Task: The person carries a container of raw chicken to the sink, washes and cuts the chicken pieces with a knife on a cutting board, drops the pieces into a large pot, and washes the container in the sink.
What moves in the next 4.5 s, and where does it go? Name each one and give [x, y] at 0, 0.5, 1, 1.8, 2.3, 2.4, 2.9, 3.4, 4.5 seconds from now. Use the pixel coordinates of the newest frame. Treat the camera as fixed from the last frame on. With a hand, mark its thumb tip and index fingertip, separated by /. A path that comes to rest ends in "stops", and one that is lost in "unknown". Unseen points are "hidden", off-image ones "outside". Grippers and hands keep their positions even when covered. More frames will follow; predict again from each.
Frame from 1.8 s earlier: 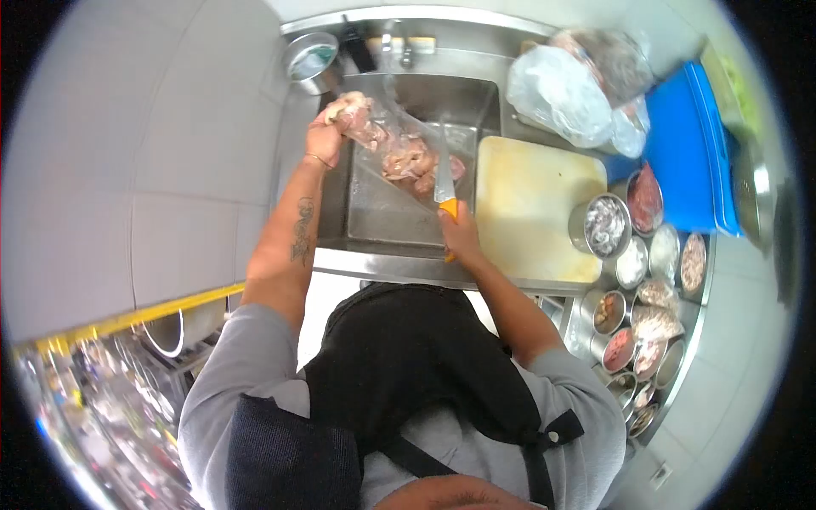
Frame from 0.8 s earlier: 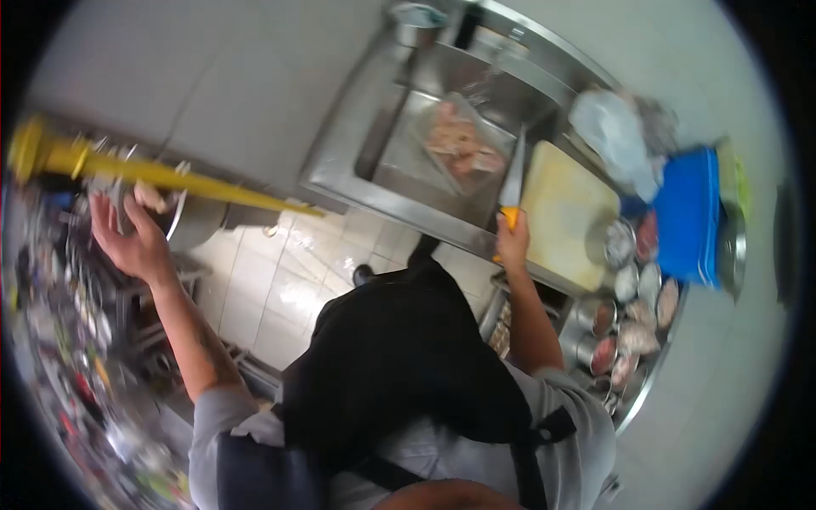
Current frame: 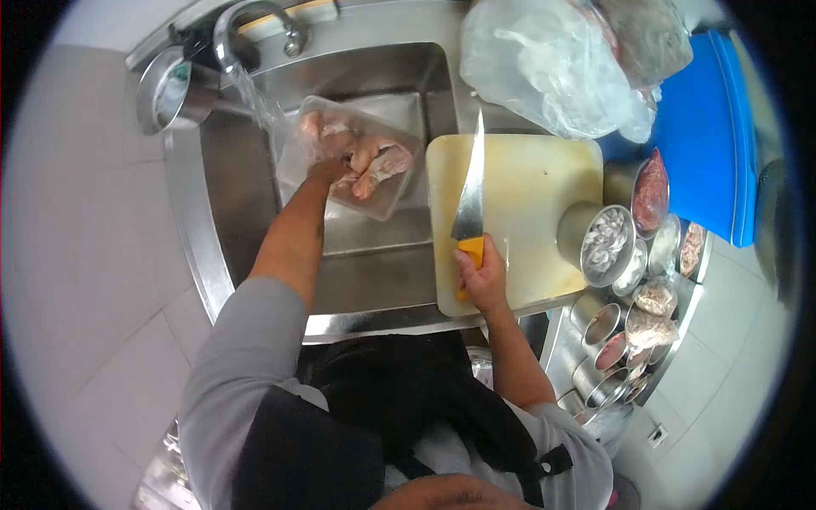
yellow-handled knife: [471, 210] [463, 203] [313, 166] [319, 165] [301, 216] [320, 171] [308, 171] [499, 204] [525, 217]
raw chicken piece: [334, 144] [260, 147] [261, 160] [317, 171] [289, 136] [302, 155] [319, 136] [278, 121] [216, 359]
raw chicken piece: hidden hidden hidden hidden hidden hidden hidden [334, 187] [322, 152]
left hand: [356, 166]/[341, 136] [273, 141]/[277, 138] [248, 151]/[252, 128] [321, 169]/[327, 154] [297, 135]/[301, 119] [311, 149]/[311, 136] [332, 133]/[331, 116] [277, 108]/[281, 88] [219, 355]/[209, 342]
right hand: [458, 247]/[463, 243] [458, 245]/[462, 244] [324, 201]/[336, 194] [327, 221]/[340, 208] [307, 256]/[317, 245] [323, 224]/[338, 212] [292, 225]/[305, 212] [496, 270]/[518, 245] [313, 159]/[309, 153]

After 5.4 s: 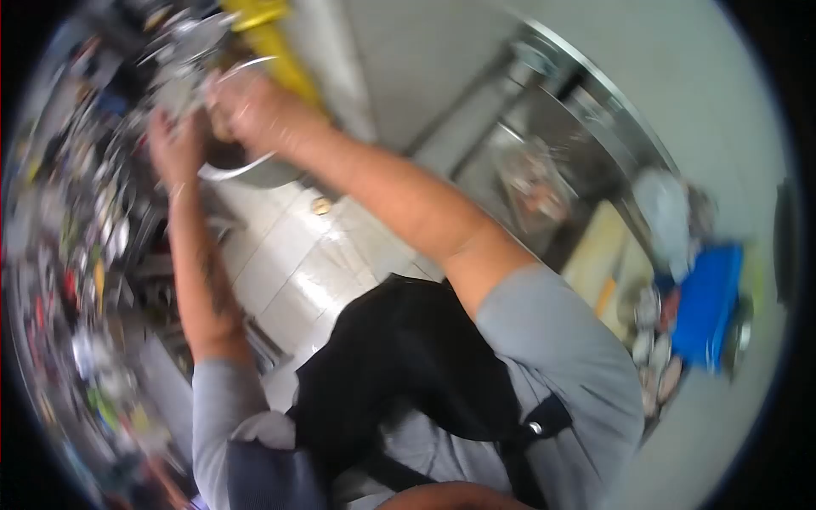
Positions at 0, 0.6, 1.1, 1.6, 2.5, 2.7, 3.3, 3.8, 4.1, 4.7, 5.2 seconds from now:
yellow-handled knife: [615, 275] [615, 275] [615, 275] [615, 275] [616, 270] [603, 277] [563, 209] [558, 147] [561, 149] [566, 156] [540, 156]
raw chicken piece with skin: hidden [551, 190] [548, 185] [586, 135] [589, 141] [583, 140] [574, 135] [570, 132] [573, 144] [591, 154] [609, 148]
left hand: [190, 109]/[169, 102] [479, 193]/[493, 174] [517, 176]/[526, 161] [592, 134]/[588, 136] [601, 131]/[588, 139] [594, 137]/[585, 133] [580, 125]/[578, 119] [574, 120]/[583, 123] [575, 136]/[584, 140] [597, 146]/[604, 148] [612, 139]/[618, 142]
right hand: [233, 112]/[215, 87] [548, 196]/[554, 197] [565, 186]/[554, 189] [597, 149]/[590, 150] [628, 265]/[649, 262] [606, 285]/[626, 279] [579, 208]/[576, 211] [579, 154]/[573, 159] [582, 156]/[577, 161] [580, 168]/[577, 172] [553, 169]/[552, 171]

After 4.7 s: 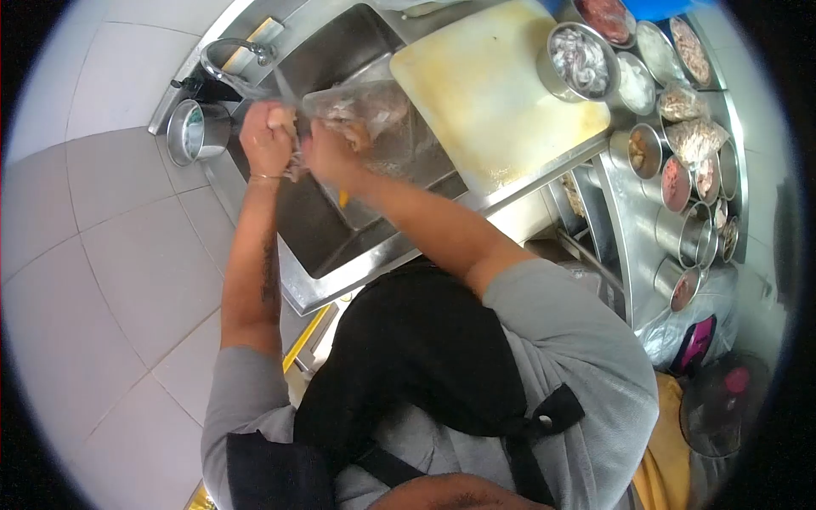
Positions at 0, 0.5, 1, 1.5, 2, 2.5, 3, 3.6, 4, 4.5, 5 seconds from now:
yellow-handled knife: [303, 130] [298, 175] [313, 164] [343, 155] [346, 138] [437, 70] [480, 68] stops
raw chicken piece with skin: [286, 131] [270, 110] [262, 127] [275, 121] [263, 75] [285, 97] [289, 104] [281, 156] [265, 362] [252, 472] hidden
left hand: [275, 117]/[278, 103] [255, 106]/[260, 92] [238, 115]/[242, 101] [248, 109]/[254, 92] [226, 47]/[230, 33] [265, 98]/[267, 95] [275, 95]/[265, 95] [290, 258]/[273, 246] [298, 368]/[251, 368] [255, 471]/[250, 479] [316, 348]/[301, 341]
right hand: [310, 144]/[318, 140] [307, 188]/[314, 180] [319, 185]/[325, 182] [339, 171]/[343, 164] [348, 152]/[354, 151] [445, 95]/[447, 76] [304, 109]/[286, 79] [274, 155]/[273, 147] [278, 365]/[262, 355] [325, 261]/[317, 250] [339, 118]/[342, 108]

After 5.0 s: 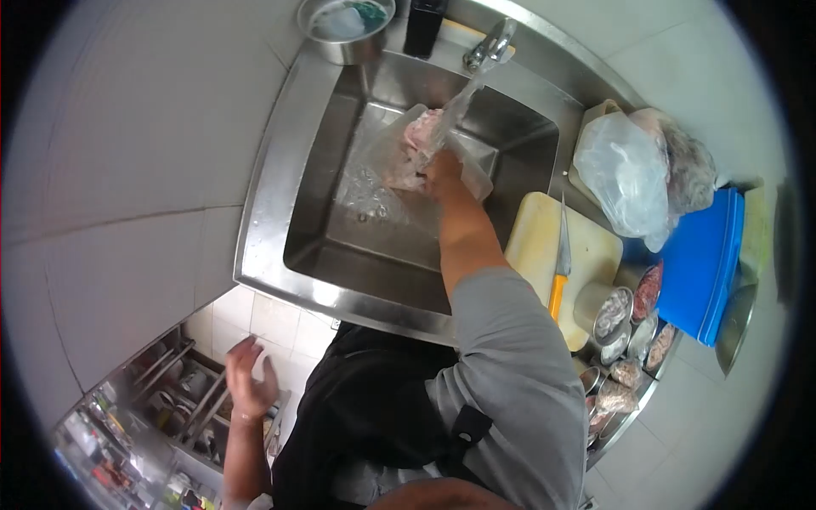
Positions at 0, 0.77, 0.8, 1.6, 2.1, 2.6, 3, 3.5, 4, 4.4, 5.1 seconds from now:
yellow-handled knife: [564, 258] [562, 254] [558, 261] [547, 266] [526, 290] [543, 321] [568, 291] stops
raw chicken piece: [423, 138] [492, 156] [505, 159] [553, 228] [553, 230] [488, 197] [467, 103] [402, 121] [428, 105] [410, 94] [189, 434]
cut raw chicken piece: hidden hidden hidden [576, 271] [576, 271] [576, 271] [573, 254] [440, 115] [456, 111] [433, 121] [185, 409]
left hand: [261, 355]/[257, 343] [488, 170]/[483, 170] [499, 175]/[493, 172] [555, 247]/[550, 223] [555, 252]/[549, 225] [495, 197]/[493, 196] [467, 112]/[478, 106] [405, 125]/[403, 107] [441, 94]/[428, 106] [438, 108]/[422, 102] [196, 424]/[171, 425]
right hand: [428, 156]/[436, 151] [547, 277]/[583, 258] [554, 290]/[589, 275] [537, 319]/[564, 297] [516, 347]/[543, 318] [525, 362]/[551, 344] [574, 268]/[579, 246] [433, 113]/[440, 110] [457, 104]/[466, 102] [460, 160]/[461, 135] [441, 272]/[444, 249]

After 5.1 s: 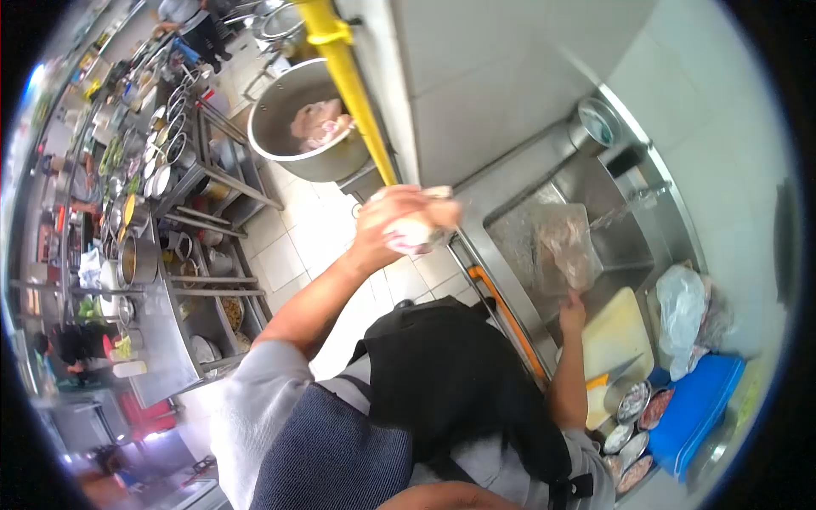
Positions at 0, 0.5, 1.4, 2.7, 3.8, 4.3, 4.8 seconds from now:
yellow-handled knife: [612, 374] [612, 374] [612, 374] [622, 389] [622, 342] [603, 373] [610, 388]
raw chicken piece: [413, 229] [315, 123] hidden hidden hidden hidden hidden
cut raw chicken piece: [437, 210] [317, 132] hidden hidden hidden hidden hidden
long raw chicken piece: hidden hidden [593, 211] [644, 310] [615, 312] [633, 306] [636, 303]
left hand: [432, 228]/[426, 204] [291, 113]/[263, 96] [585, 232]/[568, 234] [669, 314]/[656, 321] [624, 338]/[625, 335] [651, 304]/[648, 305] [646, 297]/[645, 293]
right hand: [561, 300]/[569, 287] [551, 295]/[560, 283] [590, 220]/[589, 218] [615, 392]/[618, 396] [620, 358]/[638, 343] [590, 392]/[612, 380] [600, 400]/[620, 402]

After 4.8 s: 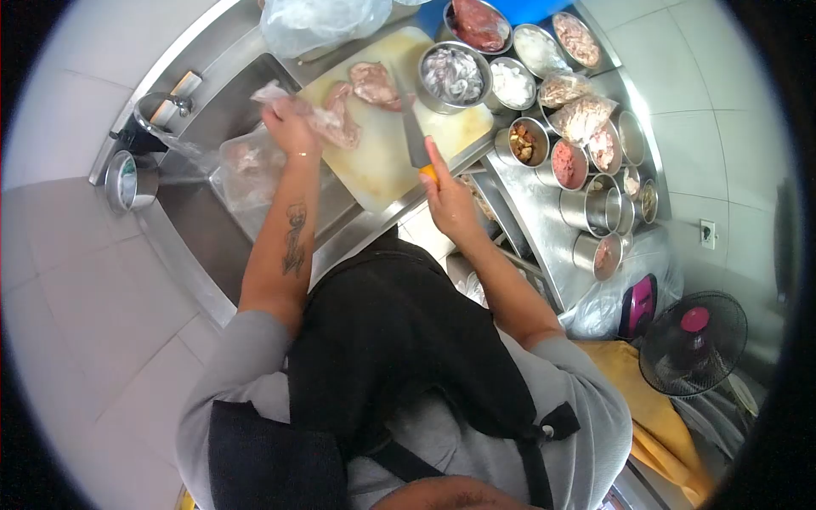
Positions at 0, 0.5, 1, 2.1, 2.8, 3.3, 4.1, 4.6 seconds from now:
yellow-handled knife: [416, 143] [357, 165] [352, 155] [441, 145] [378, 121] stops
long raw chicken piece: [296, 108] [309, 141] [313, 151] [245, 187] [207, 195] [188, 140] [193, 141] [158, 224]
cut raw chicken piece: [375, 84] [375, 84] [375, 84] [375, 84] [375, 84] [375, 84] [367, 83] [196, 159]
cut raw chicken piece: hidden hidden [334, 125] [334, 125] [317, 125] [209, 141] [210, 152] [185, 223]
left hand: [284, 96]/[281, 95] [318, 138]/[301, 134] [327, 149]/[318, 143] [235, 185]/[230, 176] [191, 177]/[207, 179] [193, 131]/[195, 124] [192, 141]/[187, 131] [163, 214]/[151, 212]
right hand: [426, 177]/[437, 137] [386, 198]/[369, 161] [390, 182]/[358, 149] [465, 171]/[444, 144] [305, 139]/[319, 127] [200, 134]/[205, 128] [348, 70]/[364, 64] [179, 150]/[178, 149]

